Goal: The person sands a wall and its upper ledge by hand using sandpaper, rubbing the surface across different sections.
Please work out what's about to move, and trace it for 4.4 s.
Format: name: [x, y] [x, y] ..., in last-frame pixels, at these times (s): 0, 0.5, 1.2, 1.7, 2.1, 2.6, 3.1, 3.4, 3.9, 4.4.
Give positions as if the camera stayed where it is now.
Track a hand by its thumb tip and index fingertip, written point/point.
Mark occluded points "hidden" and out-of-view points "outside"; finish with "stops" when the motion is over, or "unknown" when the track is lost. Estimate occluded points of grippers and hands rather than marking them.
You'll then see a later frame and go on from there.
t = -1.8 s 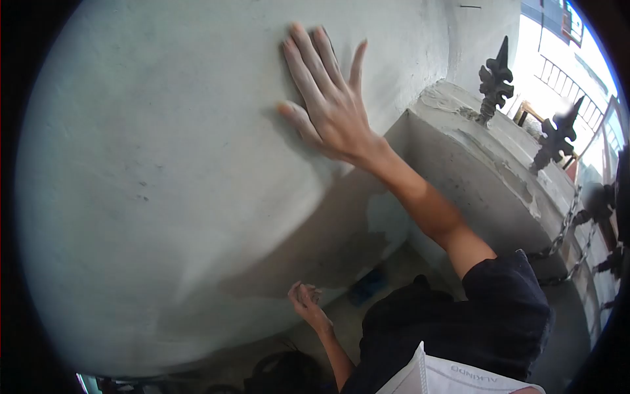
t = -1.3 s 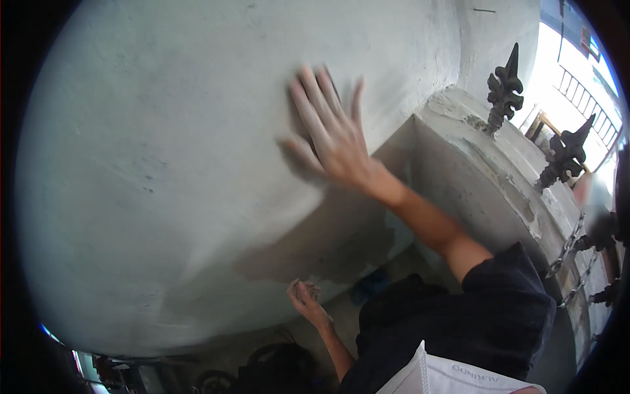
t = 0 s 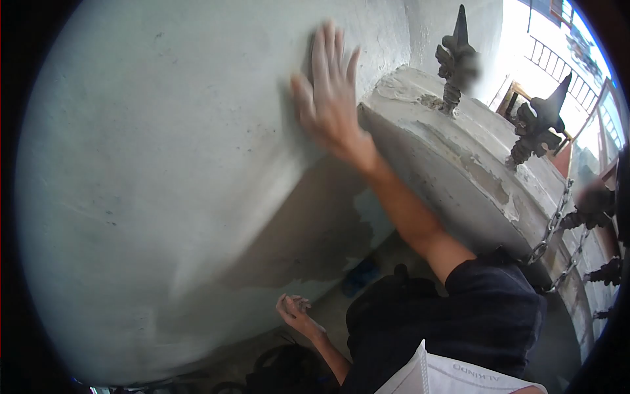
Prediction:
folded piece of sandpaper: hidden hidden hidden hidden hidden [249, 241] [212, 277] [218, 322] [230, 372] [267, 381]
left hand: [288, 299]/[286, 294] [285, 310]/[282, 306] [283, 316]/[281, 311] [287, 310]/[285, 305] [281, 316]/[278, 312] [261, 332]/[259, 327] [217, 349]/[217, 344] [216, 357]/[216, 353] [235, 385]/[234, 381] [264, 387]/[264, 385]
right hand: [293, 83]/[322, 38] [298, 97]/[331, 52] [235, 176]/[241, 121] unknown

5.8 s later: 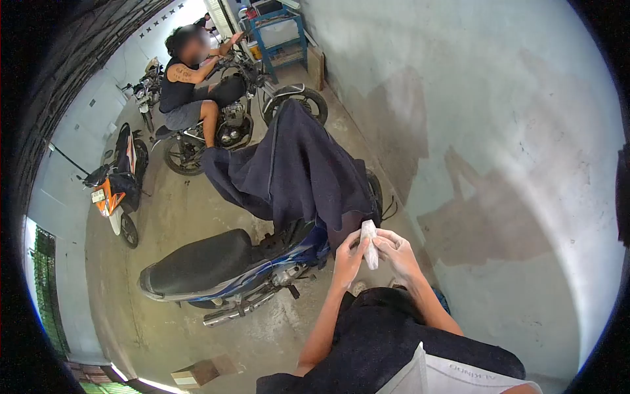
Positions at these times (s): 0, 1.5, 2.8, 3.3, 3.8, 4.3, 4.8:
folded piece of sandpaper: [369, 243] [355, 233] [358, 217] [434, 129] [471, 80] [466, 70] [451, 47]
left hand: [368, 239]/[362, 227] [352, 231]/[345, 221] [350, 216]/[344, 211] [453, 171]/[471, 175] [479, 76]/[487, 78] [441, 40]/[452, 44] [387, 27]/[389, 28]
right hand: [378, 239]/[374, 231] [363, 227]/[353, 217] [366, 217]/[358, 196] [477, 142]/[476, 130] [468, 99]/[465, 78] [459, 83]/[456, 66] [441, 55]/[442, 43]

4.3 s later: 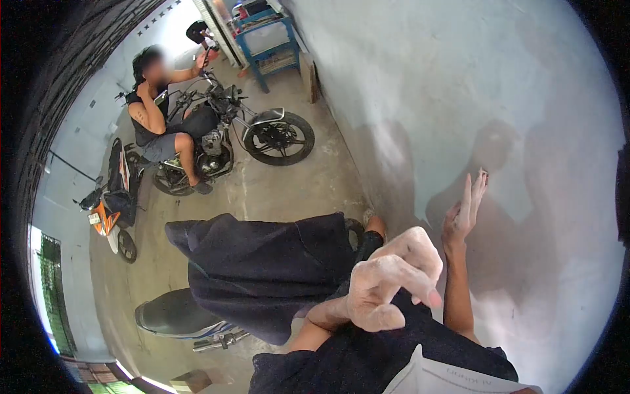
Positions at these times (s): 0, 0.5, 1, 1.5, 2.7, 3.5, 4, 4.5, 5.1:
folded piece of sandpaper: [482, 178] [468, 128] [444, 13] [418, 7] outside outside hidden hidden outside
left hand: [382, 327]/[431, 298] [355, 81]/[360, 79] [365, 58]/[357, 42] [365, 69]/[359, 49] unknown
right hand: [464, 197]/[467, 172] [447, 140]/[452, 119] [411, 22]/outside [394, 18]/outside outside outside outside outside outside

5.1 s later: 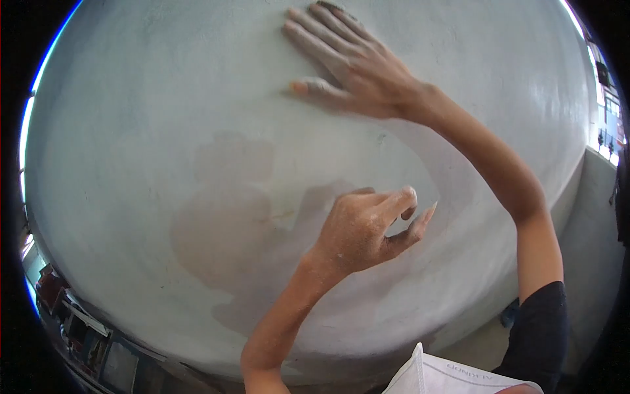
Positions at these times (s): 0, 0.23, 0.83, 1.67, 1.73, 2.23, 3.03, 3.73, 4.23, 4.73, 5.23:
folded piece of sandpaper: [335, 12] hidden hidden hidden hidden [445, 196] [464, 151] [497, 118] [504, 156] [499, 185] [500, 173]
left hand: [418, 216]/[401, 221] [430, 141]/[409, 156] outside/[384, 21] [523, 120]/[509, 122] [526, 141]/[513, 142] [480, 251]/[473, 184] [378, 194]/[323, 190] [420, 197]/[403, 168] [441, 231]/[446, 215] [420, 247]/[422, 235] [423, 271]/[426, 260]
right hand: [299, 85]/[297, 19] [296, 51]/outside [348, 96]/[322, 52] [435, 219]/[422, 188] [430, 243]/[417, 216] [419, 239]/[418, 205] [440, 202]/[438, 160] [465, 151]/[484, 116] [478, 176]/[492, 149] [472, 205]/[488, 175] [469, 207]/[484, 169]

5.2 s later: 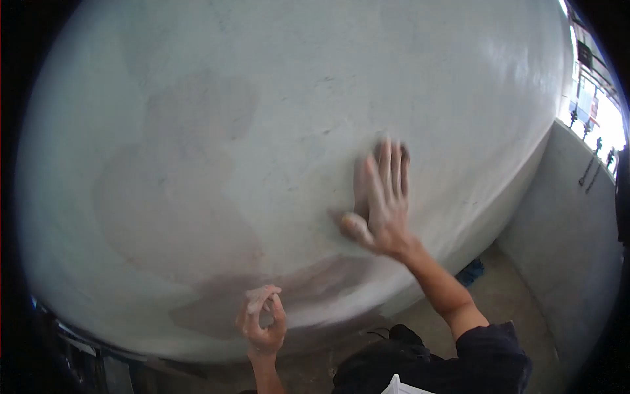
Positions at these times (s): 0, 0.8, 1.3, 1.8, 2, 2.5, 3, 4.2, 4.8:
folded piece of sandpaper: [402, 158] [329, 196] [285, 187] [250, 116] [284, 96] [417, 131] [452, 152] [426, 97] [346, 220]
left hand: [273, 298]/[269, 290] [277, 306]/[268, 295] [261, 322]/[252, 312] [266, 315]/[262, 305] [267, 315]/[263, 305] [287, 305]/[282, 295] [323, 284]/[318, 277] [326, 297]/[323, 289] [320, 319]/[314, 310]
right hand: [337, 215]/[367, 151] [288, 249]/[279, 202] [246, 239]/[239, 187] [230, 191]/[210, 125] [239, 186]/[232, 114] [355, 171]/[391, 116] [413, 171]/[441, 137] [371, 169]/[392, 109] [327, 272]/[308, 245]

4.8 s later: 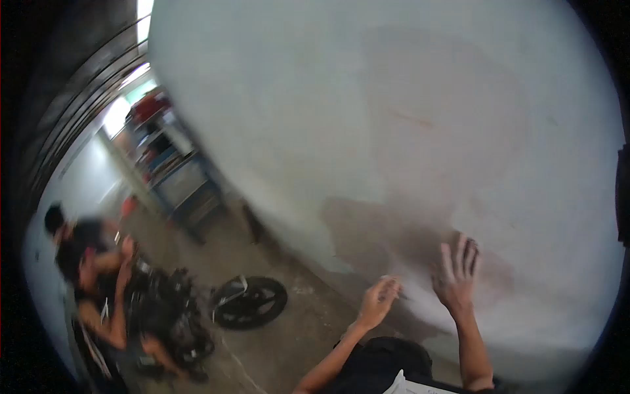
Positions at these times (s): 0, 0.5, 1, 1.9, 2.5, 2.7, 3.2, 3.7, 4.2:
folded piece of sandpaper: [471, 247] [451, 228] [465, 183] [546, 113] [583, 174] [607, 172] hidden [611, 156] [600, 212]
left hand: [395, 284]/[397, 275] [400, 292]/[402, 284] [375, 288]/[378, 282] [384, 259]/[387, 255] [370, 255]/[369, 249] [381, 262]/[380, 256] [431, 286]/[432, 284] [459, 323]/[461, 322] [437, 307]/[439, 310]
right hand: [431, 263]/[441, 238] [418, 257]/[422, 227] [408, 211]/[417, 176] [463, 144]/[498, 91] [516, 170]/[555, 136] [549, 175]/[582, 139] [568, 195]/[596, 156] [549, 192]/[582, 141] [549, 219]/[590, 187]

